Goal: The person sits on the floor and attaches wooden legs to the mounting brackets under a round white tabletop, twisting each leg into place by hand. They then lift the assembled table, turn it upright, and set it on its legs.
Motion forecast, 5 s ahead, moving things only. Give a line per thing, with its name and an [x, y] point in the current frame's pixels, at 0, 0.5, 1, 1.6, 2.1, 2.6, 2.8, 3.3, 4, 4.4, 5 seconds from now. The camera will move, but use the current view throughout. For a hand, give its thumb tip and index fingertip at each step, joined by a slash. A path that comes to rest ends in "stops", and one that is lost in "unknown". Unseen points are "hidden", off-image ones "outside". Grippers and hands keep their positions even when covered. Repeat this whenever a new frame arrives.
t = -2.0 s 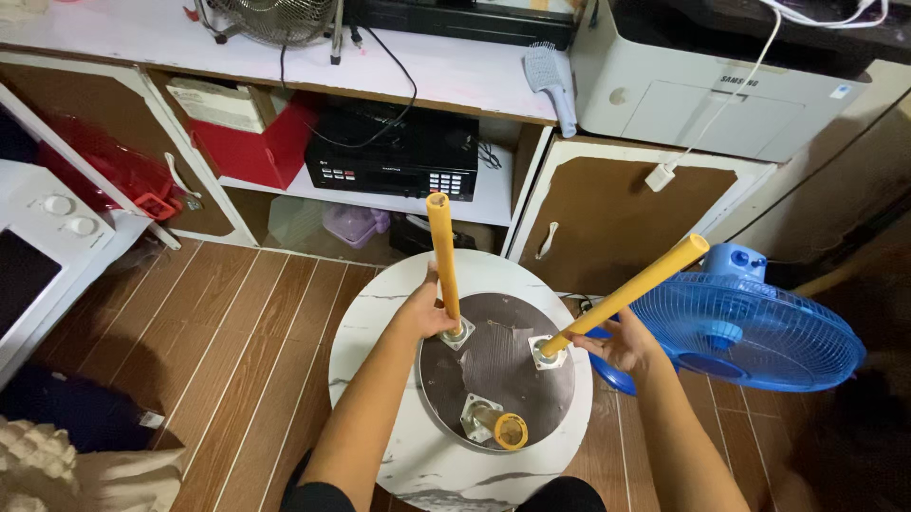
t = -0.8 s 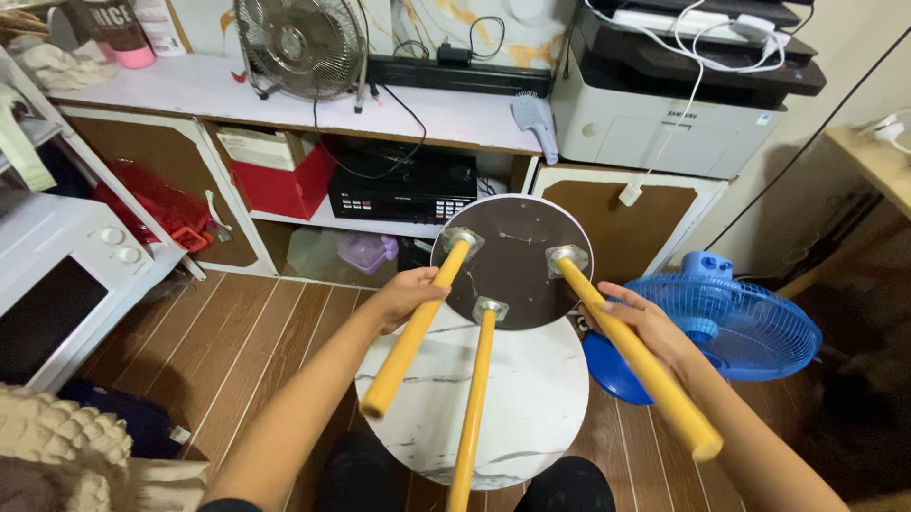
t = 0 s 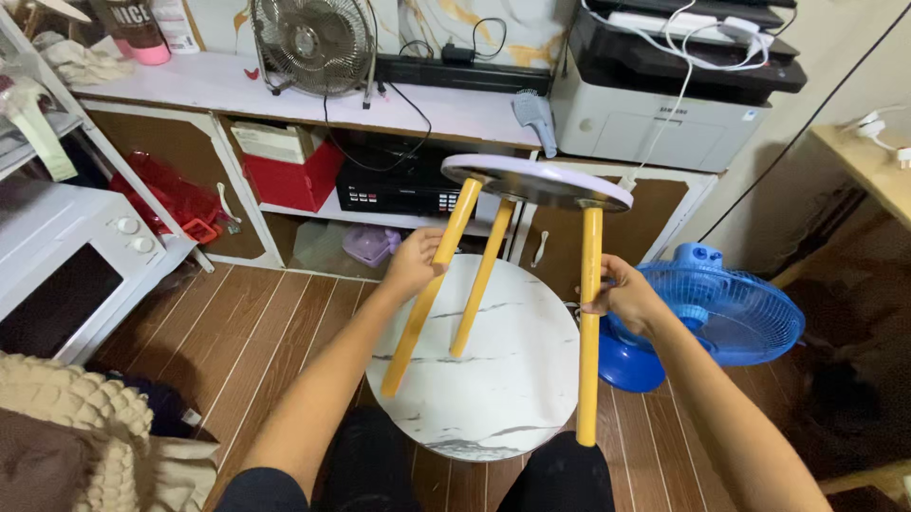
small round white table with three wooden legs: [535, 185] [509, 223] [515, 240] [517, 241] [514, 236] [509, 236] [507, 237] [515, 233] [528, 222] [525, 221] [515, 223]
left hand: [451, 266]/[446, 230] [440, 275]/[442, 264] [437, 277]/[441, 266] [443, 276]/[441, 261] [457, 247]/[434, 221] [445, 242]/[430, 220] [441, 240]/[424, 218] [445, 235]/[424, 217] [471, 246]/[437, 209] [462, 232]/[429, 196] [449, 200]/[418, 188]
right hand: [587, 305]/[584, 262] [569, 314]/[575, 274] [554, 327]/[564, 301] [572, 313]/[575, 291] [583, 249]/[613, 234] [575, 256]/[603, 243] [573, 258]/[606, 248] [587, 247]/[611, 235] [602, 225]/[606, 216] [598, 230]/[601, 223] [583, 252]/[604, 249]

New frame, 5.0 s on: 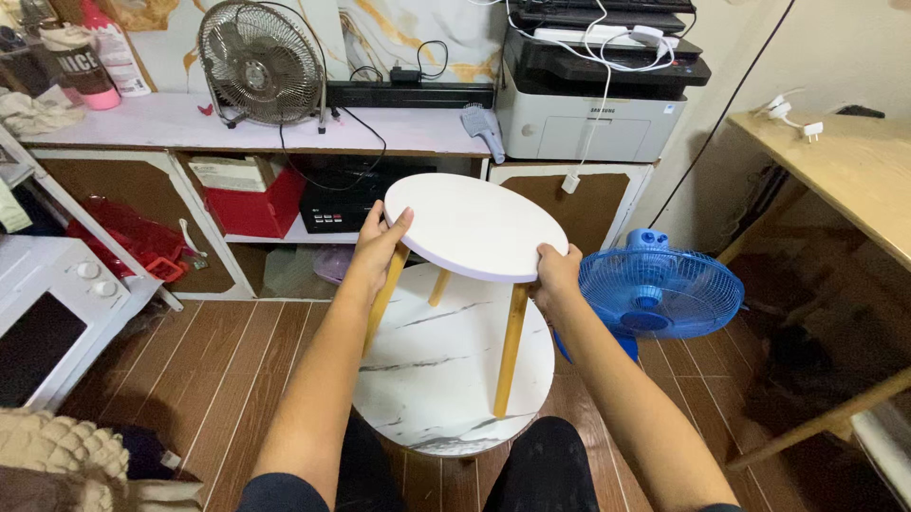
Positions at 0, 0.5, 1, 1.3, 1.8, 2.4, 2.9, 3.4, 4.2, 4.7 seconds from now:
left hand: [410, 212]/[381, 204] [413, 215]/[387, 207] [413, 218]/[413, 213] [409, 212]/[411, 212] [404, 202]/[407, 210] [407, 211]/[408, 214] [389, 197]/[400, 203] [379, 195]/[395, 205] [402, 227]/[397, 222] [403, 234]/[402, 227]
right hand: [542, 248]/[562, 244] [550, 238]/[560, 232] [556, 222]/[553, 221] [552, 213]/[550, 215] [547, 201]/[547, 208] [567, 178]/[546, 194] [565, 186]/[538, 203] [542, 214]/[559, 219] [553, 221]/[550, 222] [555, 226]/[548, 222]

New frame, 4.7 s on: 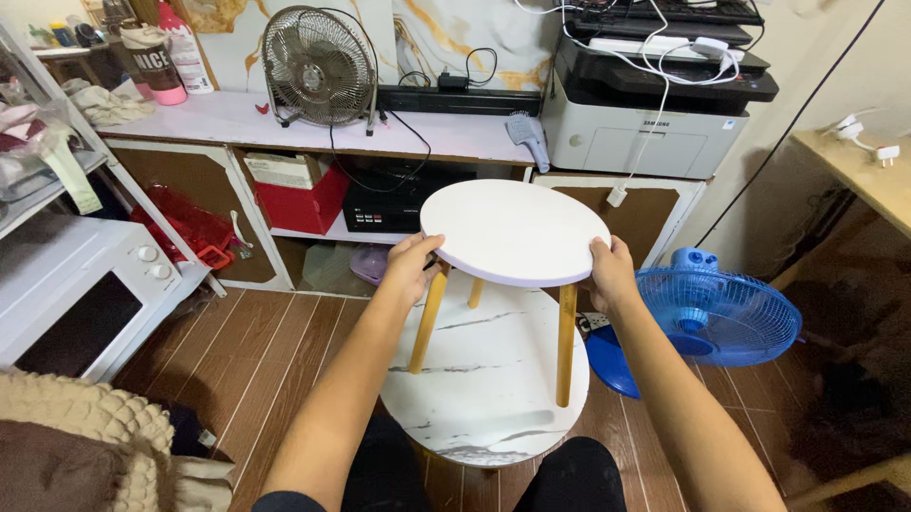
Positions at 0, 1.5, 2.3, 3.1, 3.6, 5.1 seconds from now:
small round white table with three wooden legs: [515, 232] [510, 246] [516, 252] [515, 259] [514, 260] [502, 324]
left hand: [441, 238]/[439, 231] [437, 259]/[433, 246] [430, 245]/[435, 244] [432, 235]/[439, 239] [430, 237]/[435, 240] [425, 323]/[419, 311]
right hand: [596, 239]/[588, 234] [590, 261]/[599, 250] [594, 254]/[585, 260] [596, 248]/[590, 254] [596, 249]/[589, 251] [573, 336]/[580, 320]

